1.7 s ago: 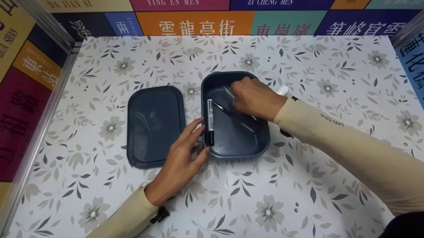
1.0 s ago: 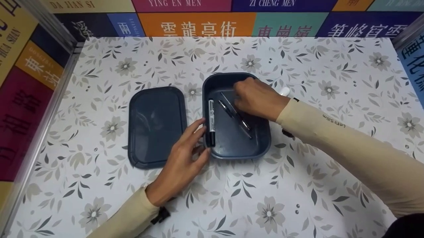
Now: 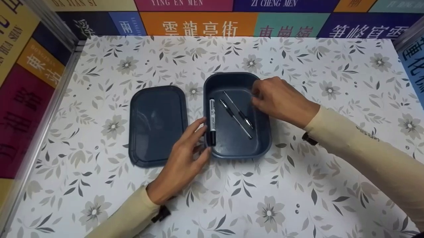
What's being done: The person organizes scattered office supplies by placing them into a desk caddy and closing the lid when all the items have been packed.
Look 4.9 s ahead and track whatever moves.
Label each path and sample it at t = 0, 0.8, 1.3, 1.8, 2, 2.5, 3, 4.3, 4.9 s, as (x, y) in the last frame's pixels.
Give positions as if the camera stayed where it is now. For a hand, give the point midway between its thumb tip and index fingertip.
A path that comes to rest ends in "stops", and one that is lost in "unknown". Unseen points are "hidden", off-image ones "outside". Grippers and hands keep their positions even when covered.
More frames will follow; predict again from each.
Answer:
white marker with black cap: hidden hidden hidden (300, 102) (300, 102) (307, 107) (309, 109) (304, 102) (300, 102)
right hand: (258, 94) (279, 96) (295, 98) (301, 101) (303, 103) (311, 107) (313, 108) (306, 105) (304, 103)

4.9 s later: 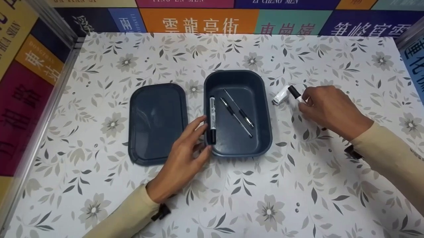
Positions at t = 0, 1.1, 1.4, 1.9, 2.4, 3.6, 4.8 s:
white marker with black cap: (301, 100) (282, 103) (276, 104) (268, 105) (259, 106) (239, 112) (234, 125)
right hand: (305, 102) (292, 106) (289, 107) (281, 107) (271, 108) (252, 113) (237, 118)

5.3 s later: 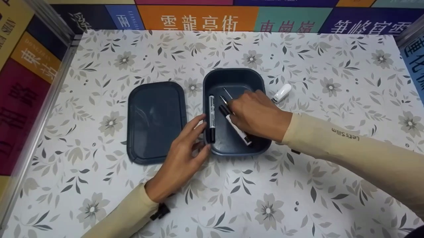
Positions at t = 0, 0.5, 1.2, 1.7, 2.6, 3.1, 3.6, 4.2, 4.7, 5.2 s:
small white stapler: (282, 93) (282, 93) (282, 93) (282, 93) (282, 93) (281, 94) (281, 95) (283, 95) (280, 90) (276, 85)
right hand: (241, 113) (245, 110) (248, 101) (260, 94) (282, 92) (285, 92) (284, 93) (286, 96) (282, 90) (279, 84)

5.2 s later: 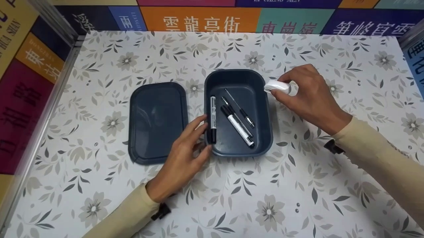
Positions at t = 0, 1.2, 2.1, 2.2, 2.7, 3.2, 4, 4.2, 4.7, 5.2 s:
small white stapler: (278, 87) (248, 93) (244, 96) stops
left hand: (214, 131) (214, 131) (214, 129) (213, 127) (204, 135) (180, 138) (148, 142) (142, 144) (141, 148) (136, 146)
right hand: (280, 86) (251, 90) (251, 92) (249, 94) (234, 112) (205, 147) (190, 155) (191, 152) stops

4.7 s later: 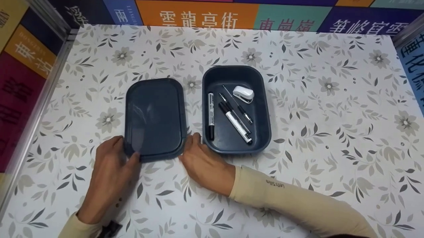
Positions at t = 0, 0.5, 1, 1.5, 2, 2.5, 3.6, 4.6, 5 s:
dark blue plastic lid: (156, 119) (157, 122) (156, 125) (149, 112) (165, 100) (191, 93) (241, 92) (266, 89) (270, 88)
left hand: (137, 145) (133, 142) (126, 142) (119, 137) (135, 130) (161, 124) (206, 116) (227, 116) (231, 118)
right hand: (189, 147) (190, 149) (188, 152) (186, 143) (203, 130) (228, 124) (276, 129) (304, 121) (308, 117)

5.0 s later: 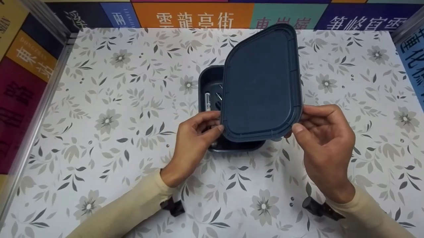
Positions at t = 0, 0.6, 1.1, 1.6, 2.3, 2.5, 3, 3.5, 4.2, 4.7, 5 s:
dark blue plastic lid: (262, 86) (255, 82) (243, 83) (231, 73) (237, 84) (237, 84) (239, 94) (239, 90) (237, 98) (235, 102) (234, 105)
left hand: (226, 118) (239, 110) (246, 91) (236, 82) (230, 88) (226, 89) (219, 98) (213, 95) (205, 101) (206, 107) (207, 111)
right hand: (301, 114) (294, 107) (273, 118) (255, 124) (236, 129) (234, 129) (268, 92) (272, 92) (270, 92) (267, 97) (265, 99)

